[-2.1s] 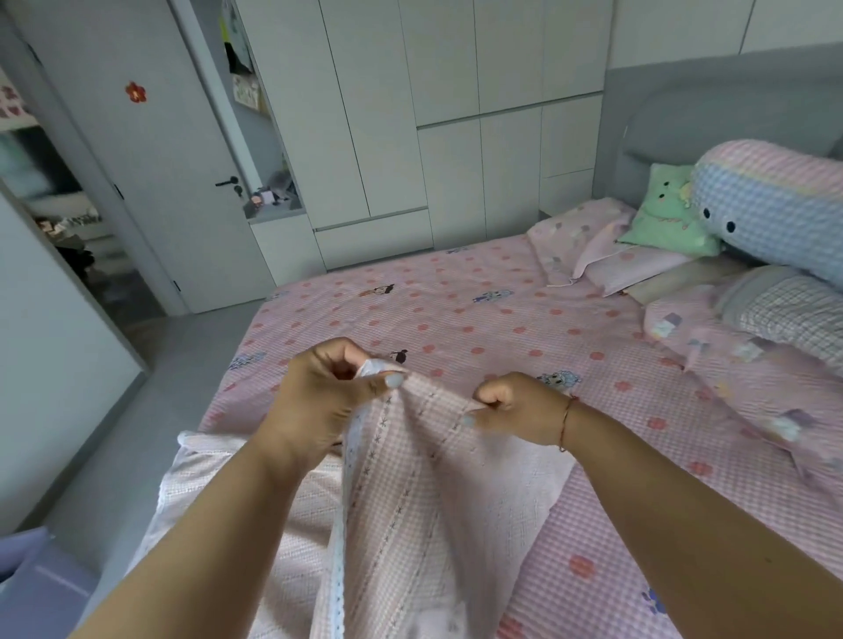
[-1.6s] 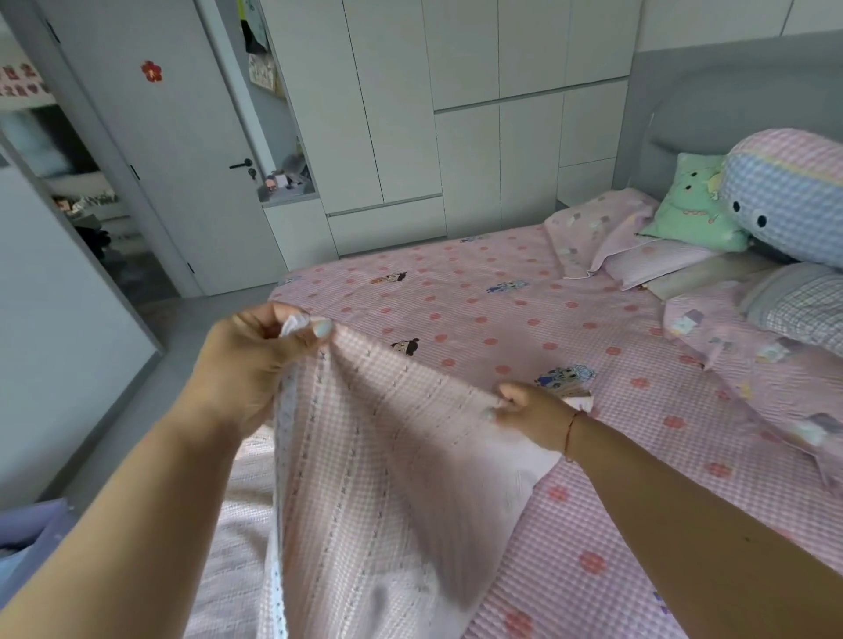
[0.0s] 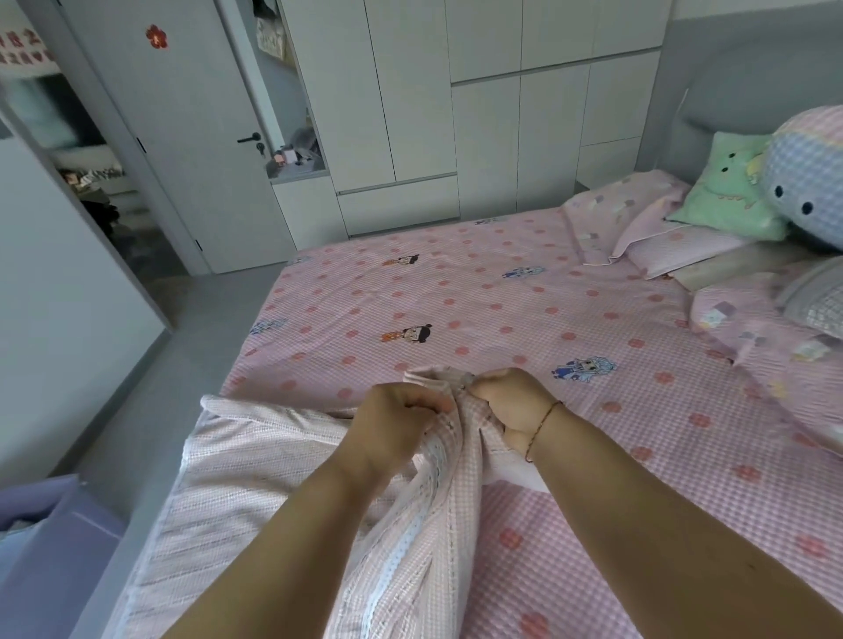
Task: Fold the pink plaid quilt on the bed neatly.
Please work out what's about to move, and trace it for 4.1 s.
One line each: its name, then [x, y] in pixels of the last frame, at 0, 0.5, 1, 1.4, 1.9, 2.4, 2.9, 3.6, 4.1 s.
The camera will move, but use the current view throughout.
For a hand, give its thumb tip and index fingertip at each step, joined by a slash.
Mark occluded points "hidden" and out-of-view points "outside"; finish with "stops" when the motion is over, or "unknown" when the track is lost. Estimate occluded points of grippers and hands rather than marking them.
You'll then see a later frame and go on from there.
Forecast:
pink plaid quilt: [389, 520] [401, 519] [397, 509] [407, 506] [411, 510] [432, 515] [404, 509] [401, 463] [397, 475]
left hand: [424, 419]/[454, 414] [437, 450]/[461, 386] [428, 418]/[441, 423] [449, 427]/[458, 414] [455, 412]/[466, 379] [464, 420]/[486, 412] [425, 437]/[459, 404] [380, 292]/[360, 284] [384, 331]/[362, 316]
right hand: [462, 392]/[464, 399] [471, 363]/[461, 398] [473, 433]/[482, 447] [483, 393]/[494, 407] [493, 381]/[488, 374] [446, 426]/[463, 421] [495, 464]/[498, 440] [521, 358]/[534, 338] [528, 361]/[541, 345]

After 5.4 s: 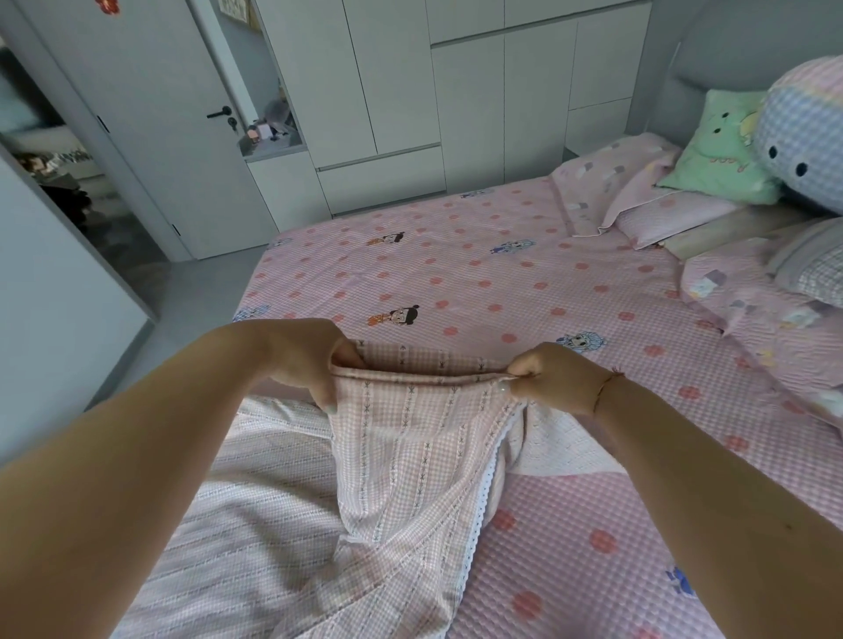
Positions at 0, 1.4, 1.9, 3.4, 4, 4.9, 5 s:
pink plaid quilt: [375, 494] [375, 494] [337, 519] [365, 474] [385, 252] [425, 449] [431, 453]
left hand: [335, 416]/[371, 377] [357, 350]/[345, 354] [323, 386]/[312, 371] [306, 328]/[276, 319] outside [359, 382]/[344, 347] [410, 392]/[388, 350]
right hand: [504, 385]/[536, 394] [528, 398]/[550, 394] [472, 441]/[490, 447] [508, 348]/[517, 331] [584, 4]/[583, 13] [503, 287]/[531, 306] [489, 295]/[512, 313]

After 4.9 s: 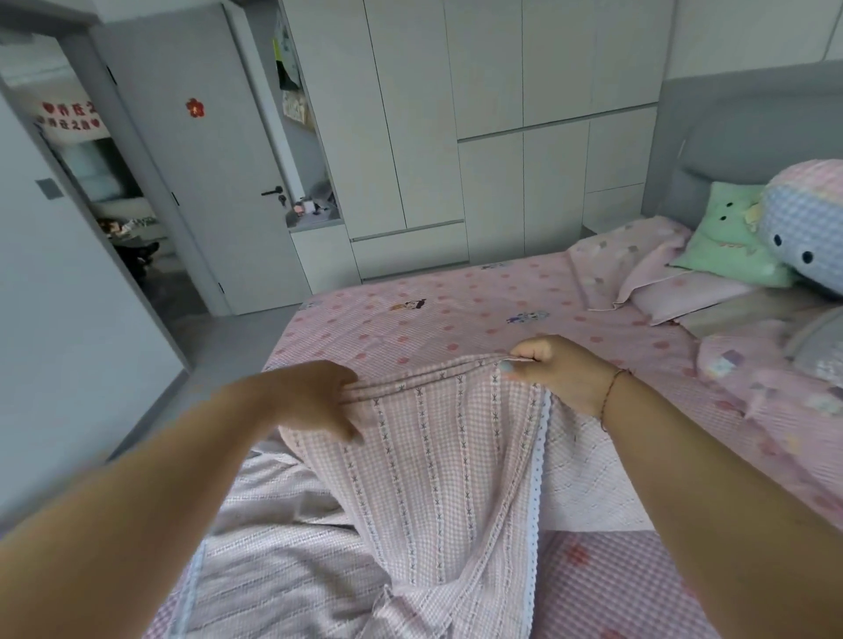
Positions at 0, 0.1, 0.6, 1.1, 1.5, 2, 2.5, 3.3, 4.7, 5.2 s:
pink plaid quilt: [415, 514] [421, 518] [432, 528] [432, 531] [429, 532] [414, 542] [429, 554] [456, 566] [484, 594] [453, 589]
left hand: [360, 444]/[351, 411] [405, 456]/[390, 416] [470, 396]/[442, 407] [472, 429]/[454, 425] [484, 442]/[463, 436] [480, 460]/[440, 449] [491, 455]/[462, 449] [502, 479]/[473, 470] [563, 555]/[529, 540] [481, 537]/[483, 522]
right hand: [493, 365]/[519, 383] [481, 371]/[502, 388] [471, 398]/[477, 401] [562, 444]/[561, 431] [540, 400]/[565, 420] [503, 419]/[481, 395] [580, 466]/[582, 456] [596, 458]/[568, 497] [627, 498]/[605, 525] [584, 480]/[597, 497]

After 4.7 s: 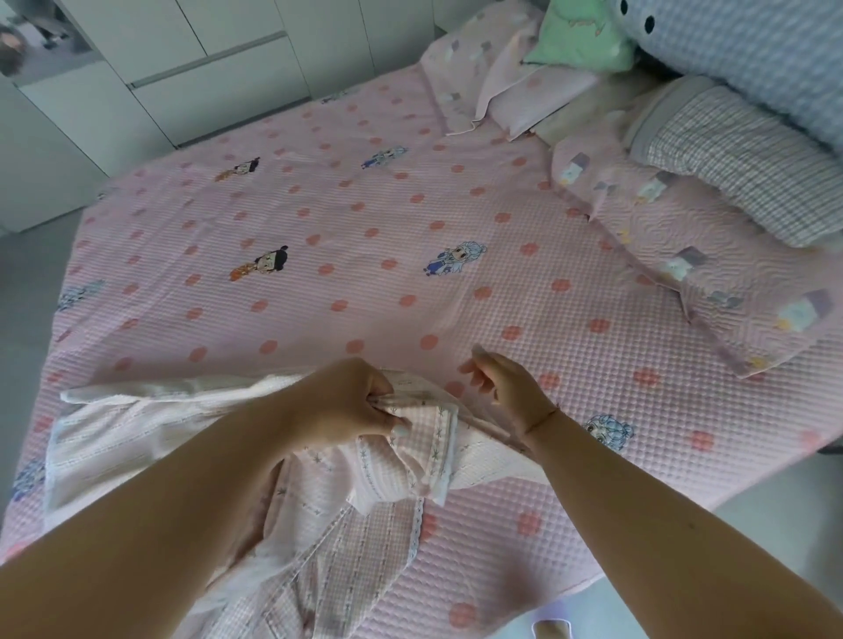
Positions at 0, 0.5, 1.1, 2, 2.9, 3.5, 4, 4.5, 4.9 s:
pink plaid quilt: [329, 494] [293, 503] [295, 502] [287, 484] [212, 471] [261, 454] [237, 484] [220, 515] [201, 531]
left hand: [406, 427]/[367, 426] [318, 438]/[321, 419] [292, 376]/[263, 384] [266, 388]/[252, 368] [328, 329]/[340, 324] [371, 347]/[375, 350] [355, 323]/[349, 355] [349, 363]/[333, 390] [303, 397]/[297, 428]
right hand: [472, 343]/[457, 372] [424, 339]/[438, 354] [435, 361]/[448, 366] [435, 249]/[458, 258] [409, 246]/[436, 246] [408, 235]/[403, 218] [341, 217]/[321, 226] [329, 234]/[336, 239] [344, 246]/[353, 261]

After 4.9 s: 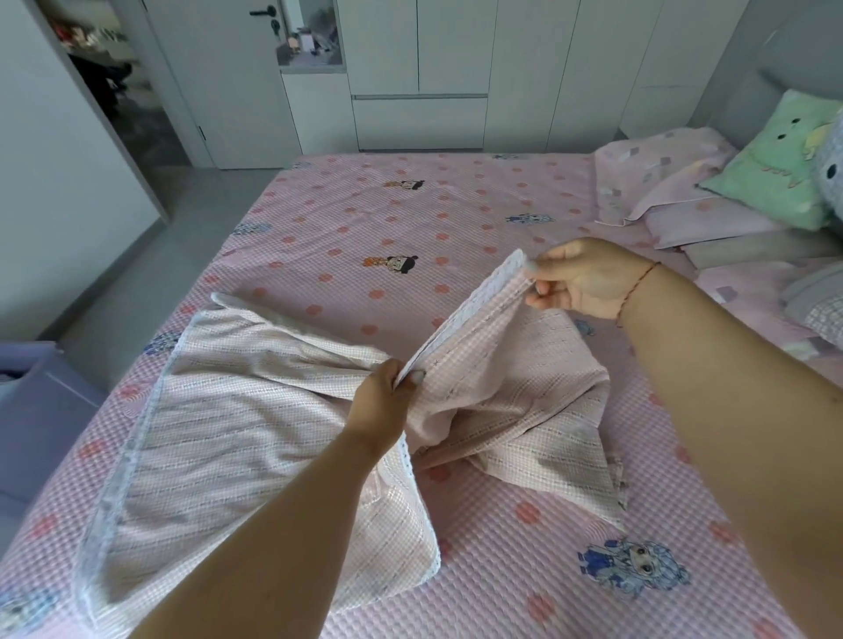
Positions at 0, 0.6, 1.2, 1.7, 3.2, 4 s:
pink plaid quilt: [316, 428] [304, 410] [311, 444] [289, 439] [262, 423] [279, 366]
left hand: [420, 371]/[405, 392] [364, 400]/[374, 410] [406, 375]/[393, 370] [334, 359]/[335, 370] [223, 414]/[216, 425] [315, 391]/[277, 392]
right hand: [522, 268]/[522, 281] [500, 300]/[509, 316] [394, 313]/[401, 315] [349, 349]/[364, 321] [375, 241]/[362, 265] [326, 197]/[313, 220]

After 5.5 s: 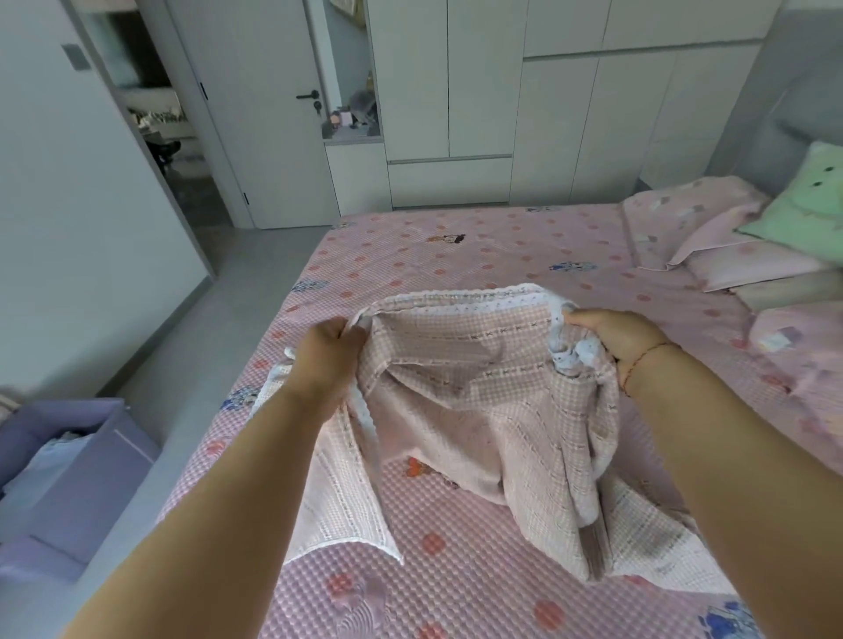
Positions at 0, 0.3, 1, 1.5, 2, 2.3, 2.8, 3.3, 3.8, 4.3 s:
pink plaid quilt: [461, 422] [474, 410] [475, 464] [424, 495] [459, 396] [497, 227] [506, 180] [493, 268] [489, 308] [487, 314]
left hand: [368, 316]/[358, 348] [390, 258]/[371, 300] [397, 396]/[369, 403] [400, 477]/[373, 480] [392, 326]/[375, 319] [390, 59]/[377, 77] [429, 15]/[387, 26] [512, 131]/[488, 157] [429, 245]/[433, 217] [383, 249]/[375, 256]
right hand: [555, 312]/[557, 330] [541, 277]/[559, 290] [566, 390]/[572, 401] [507, 463]/[528, 483] [534, 282]/[541, 302] outside/[593, 22] outside/[593, 8] [494, 169]/[484, 97] [487, 163]/[508, 154] [527, 164]/[536, 165]

